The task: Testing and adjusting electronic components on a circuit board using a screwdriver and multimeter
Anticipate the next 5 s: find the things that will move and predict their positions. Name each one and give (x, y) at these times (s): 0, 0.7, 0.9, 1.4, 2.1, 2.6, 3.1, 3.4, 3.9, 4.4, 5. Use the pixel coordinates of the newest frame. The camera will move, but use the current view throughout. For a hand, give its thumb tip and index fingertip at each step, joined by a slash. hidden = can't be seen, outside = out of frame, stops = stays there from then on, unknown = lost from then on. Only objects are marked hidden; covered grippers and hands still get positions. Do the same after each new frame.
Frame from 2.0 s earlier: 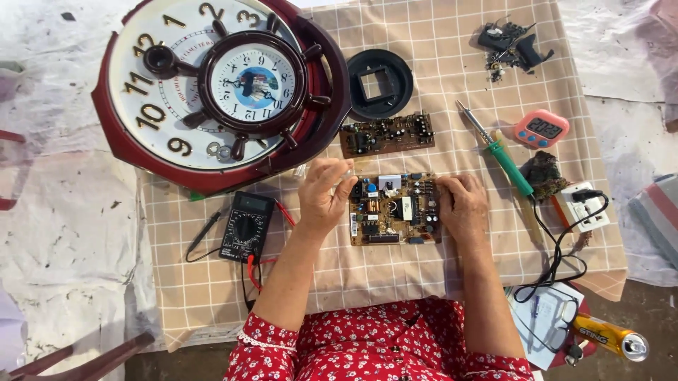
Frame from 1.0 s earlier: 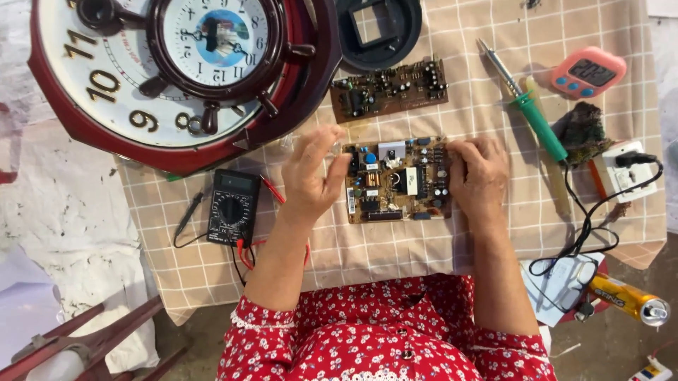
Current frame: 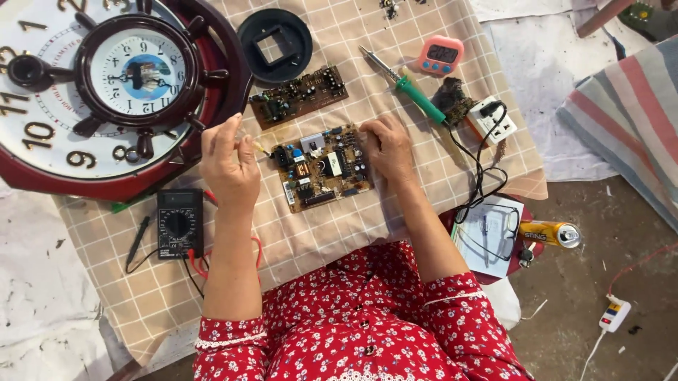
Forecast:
clear and yellow tester screwdriver: (254, 145) (250, 129) (246, 130) (248, 125) (253, 125) (264, 127) (248, 129) stops
left hand: (243, 134)/(240, 116) (246, 122)/(239, 107) (245, 119)/(237, 107) (253, 127)/(247, 119) (257, 130)/(256, 119) (266, 132)/(265, 125) (245, 127)/(250, 120) (247, 122)/(245, 119) (241, 128)/(256, 123) (236, 130)/(253, 124) (232, 132)/(254, 127)
right hand: (367, 128)/(361, 130) (364, 126)/(358, 125) (361, 124)/(357, 123) (364, 121)/(356, 123) (361, 119)/(356, 122) (361, 119)/(356, 122) (360, 125)/(356, 123) (356, 134)/(354, 124) (350, 138)/(350, 123) stops

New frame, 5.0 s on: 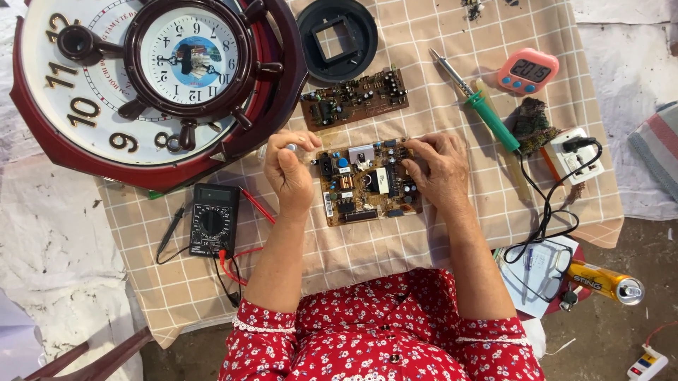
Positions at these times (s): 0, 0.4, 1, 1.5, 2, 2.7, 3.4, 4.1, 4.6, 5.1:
clear and yellow tester screwdriver: (297, 151) (296, 151) (300, 150) (302, 150) (294, 150) (296, 151) (303, 155) (318, 153) (295, 182) (278, 203)
left hand: (283, 153)/(305, 145) (290, 152)/(299, 146) (295, 152)/(308, 144) (296, 155)/(302, 140) (291, 158)/(297, 141) (294, 155)/(303, 143) (299, 155)/(317, 149) (316, 152)/(330, 164) (262, 179)/(290, 171) (290, 209)/(279, 191)

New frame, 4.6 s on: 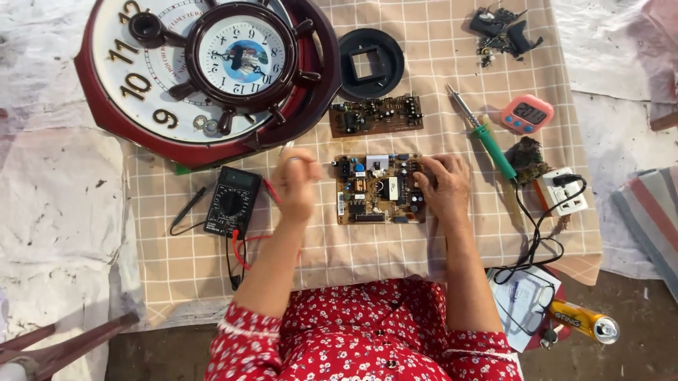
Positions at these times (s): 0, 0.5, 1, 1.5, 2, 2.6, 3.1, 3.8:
clear and yellow tester screwdriver: (317, 173) (296, 193) (305, 195) (312, 198) (313, 198) (317, 196) (314, 195) (298, 214)
left hand: (294, 161)/(316, 161) (306, 199)/(298, 182) (324, 209)/(314, 191) (317, 210)/(309, 191) (317, 209)/(310, 188) (319, 208)/(314, 190) (318, 203)/(310, 182) (274, 187)/(265, 173)
right hand: (416, 175)/(419, 161) (418, 177)/(424, 165) (419, 178)/(422, 167) (426, 175)/(421, 168) (436, 169)/(429, 166) (434, 163)/(425, 161) (433, 165)/(425, 161) (441, 165)/(436, 158)

